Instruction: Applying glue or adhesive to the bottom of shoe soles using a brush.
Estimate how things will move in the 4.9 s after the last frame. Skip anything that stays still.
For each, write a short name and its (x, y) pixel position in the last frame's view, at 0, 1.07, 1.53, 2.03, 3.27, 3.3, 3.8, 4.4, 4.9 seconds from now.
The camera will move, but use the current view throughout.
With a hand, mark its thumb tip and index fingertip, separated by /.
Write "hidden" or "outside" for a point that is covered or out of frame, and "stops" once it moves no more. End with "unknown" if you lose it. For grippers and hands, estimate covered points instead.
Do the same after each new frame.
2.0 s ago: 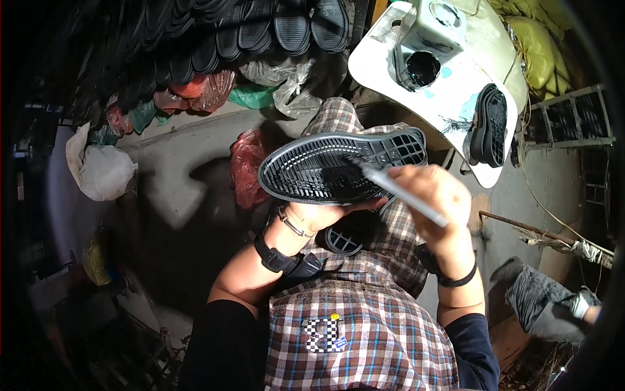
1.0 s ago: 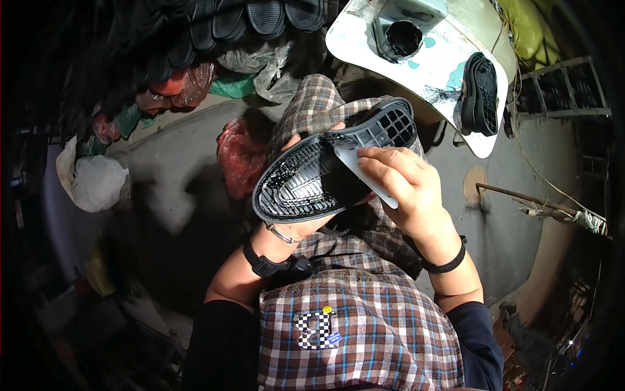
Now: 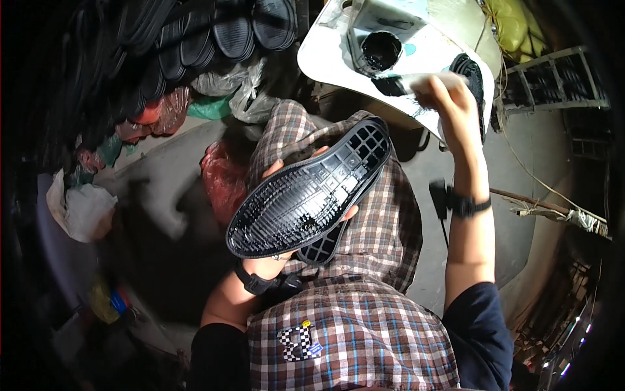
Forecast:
glue brush with pale plastic handle: (410, 85) (390, 160) (369, 178) (392, 151) (395, 218) (388, 229) (373, 203) (316, 238) (282, 292)
black rubber shoe sole: (308, 194) (308, 196) (306, 193) (316, 197) (331, 219) (330, 219) (316, 210) (312, 201) (304, 215)
left hand: (280, 160)/(329, 150) (273, 167)/(319, 153) (267, 166)/(315, 153) (284, 170)/(334, 159) (305, 208)/(342, 182) (306, 209)/(344, 184) (285, 189)/(324, 168) (299, 184)/(333, 162) (335, 236)/(324, 200)
right hand: (430, 80)/(419, 83) (389, 185)/(383, 170) (387, 182)/(378, 168) (404, 162)/(396, 145) (408, 226)/(403, 213) (401, 237)/(396, 225) (385, 208)/(384, 200) (333, 245)/(316, 233) (301, 291)/(281, 285)

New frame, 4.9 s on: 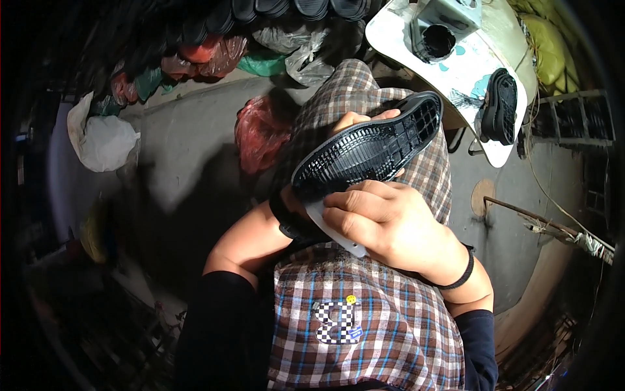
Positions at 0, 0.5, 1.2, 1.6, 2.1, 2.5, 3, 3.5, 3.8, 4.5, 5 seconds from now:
glue brush with pale plastic handle: (330, 225) (476, 167) (524, 149) (521, 137) (518, 117) (512, 123) (539, 139) (467, 64) (440, 50) (448, 56) (440, 117)
black rubber shoe sole: (365, 150) (394, 125) (515, 107) (502, 114) (500, 107) (498, 112) (512, 104) stops
black rubber shoe sole: (389, 181) (389, 181) (389, 181) (389, 181) (389, 181) (389, 181) (389, 181) (414, 134) (411, 150) (429, 101) (430, 134)
left hand: (393, 175)/(397, 128) (406, 99)/(430, 124) (505, 76)/(507, 99) (501, 96)/(487, 101) (498, 109)/(483, 104) (501, 111)/(485, 101) (484, 82)/(477, 67) (370, 186)/(362, 145) (367, 175)/(350, 144) (378, 137)/(384, 116) (374, 175)/(380, 133)
right hand: (350, 229)/(335, 213) (498, 173)/(483, 156) (532, 160)/(526, 147) (528, 146)/(520, 137) (525, 122)/(515, 107) (517, 127)/(507, 115) (546, 153)/(541, 142) (478, 63)/(474, 60) (439, 49)/(439, 44) (465, 59)/(458, 61) (450, 114)/(447, 110)

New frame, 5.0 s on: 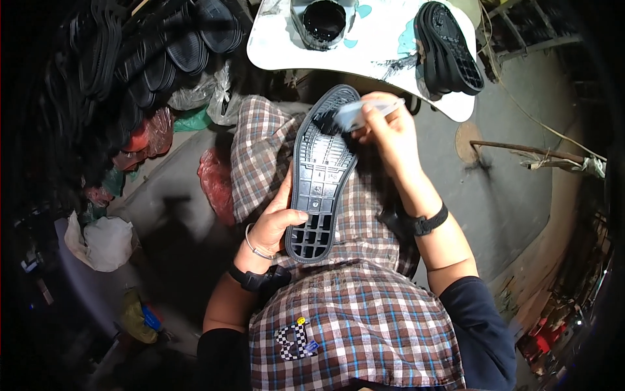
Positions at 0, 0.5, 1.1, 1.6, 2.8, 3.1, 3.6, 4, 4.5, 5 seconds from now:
glue brush with pale plastic handle: (357, 114) (346, 135) (344, 24) (325, 67) (328, 159) (334, 136) (330, 137) (329, 165) (327, 202) (384, 150)
black rubber shoe sole: (322, 172) (319, 175) (300, 155) (290, 138) (292, 132) (299, 129) (295, 132) (293, 132) (307, 141) (323, 184)
left hand: (303, 216)/(303, 160) (302, 222)/(305, 165) (242, 175)/(283, 152) (233, 151)/(276, 128) (225, 137)/(278, 113) (231, 137)/(285, 111) (230, 138)/(280, 111) (229, 129)/(279, 109) (252, 126)/(304, 111) (279, 174)/(328, 174)
right hand: (367, 106)/(365, 99) (358, 126)/(354, 119) (348, 23)/(352, 15) (340, 50)/(332, 52) (335, 155)/(329, 142) (346, 134)/(345, 116) (345, 130)/(341, 114) (343, 157)/(334, 142) (329, 205)/(320, 191) (402, 162)/(396, 150)

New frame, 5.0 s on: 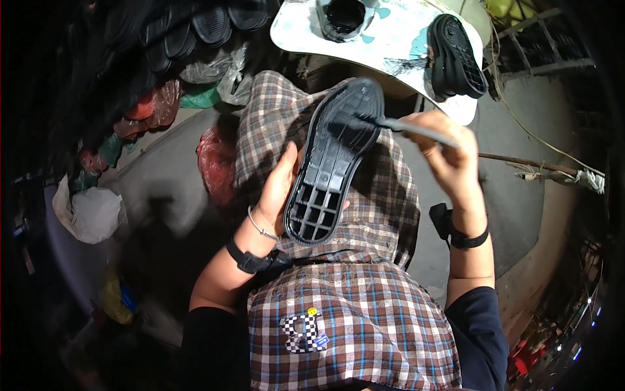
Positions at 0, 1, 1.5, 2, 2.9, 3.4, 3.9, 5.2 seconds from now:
glue brush with pale plastic handle: (398, 126) (380, 100) (380, 114) (380, 107) (354, 21) (379, 31) (312, 165) (356, 21)
black rubber shoe sole: (332, 159) (341, 171) (345, 172) (346, 171) (282, 147) (300, 153) (307, 148) (308, 143)
left hand: (290, 145)/(338, 150) (306, 163)/(351, 170) (309, 167)/(352, 173) (313, 168)/(354, 173) (270, 144)/(285, 117) (264, 125)/(312, 115) (270, 119)/(321, 110) (264, 122)/(312, 111)
right hand: (413, 139)/(410, 126) (401, 116)/(382, 95) (397, 127)/(380, 109) (400, 115)/(386, 102) (358, 20)/(358, 14) (403, 24)/(390, 29) (329, 175)/(311, 152) (356, 22)/(358, 17)

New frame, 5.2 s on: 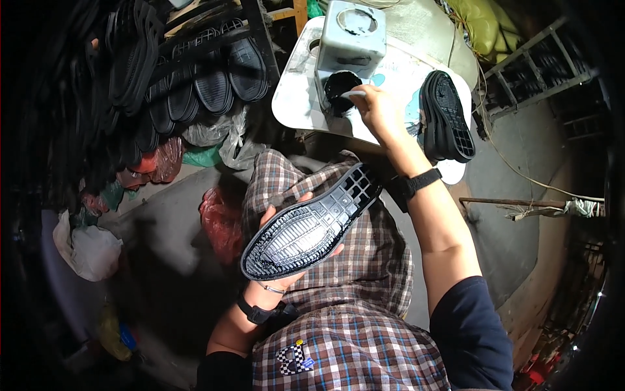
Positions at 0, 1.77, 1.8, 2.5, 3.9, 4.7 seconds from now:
glue brush with pale plastic handle: (352, 96) (372, 191) (377, 188) (378, 178) (394, 192) (292, 296)
black rubber shoe sole: (311, 225) (303, 225) (303, 224) (307, 224) (322, 241) (316, 230)
left hand: (270, 206)/(313, 195) (264, 203)/(305, 192) (264, 202)/(305, 191) (266, 199)/(308, 189) (282, 223)/(322, 210) (286, 213)/(323, 197)
right hand: (352, 97)/(353, 91) (383, 207)/(374, 193) (389, 198)/(381, 182) (393, 187)/(382, 175) (404, 204)/(395, 190) (309, 298)/(293, 289)

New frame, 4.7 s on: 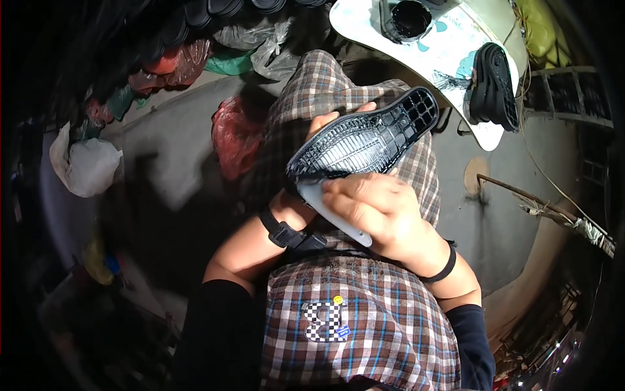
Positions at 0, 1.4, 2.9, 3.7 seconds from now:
glue brush with pale plastic handle: (328, 208) (523, 137) (526, 146) (421, 32)
black rubber shoe sole: (361, 142) (514, 98) (473, 101) (220, 89)
stack of black rubber soles: (487, 90) hidden (463, 111) (255, 104)
left hand: (334, 113)/(376, 109) (507, 68)/(525, 88) (463, 84)/(457, 85) (197, 106)/(225, 89)
right hand: (347, 216)/(334, 198) (533, 147)/(524, 133) (532, 150)/(517, 115) (427, 28)/(433, 36)

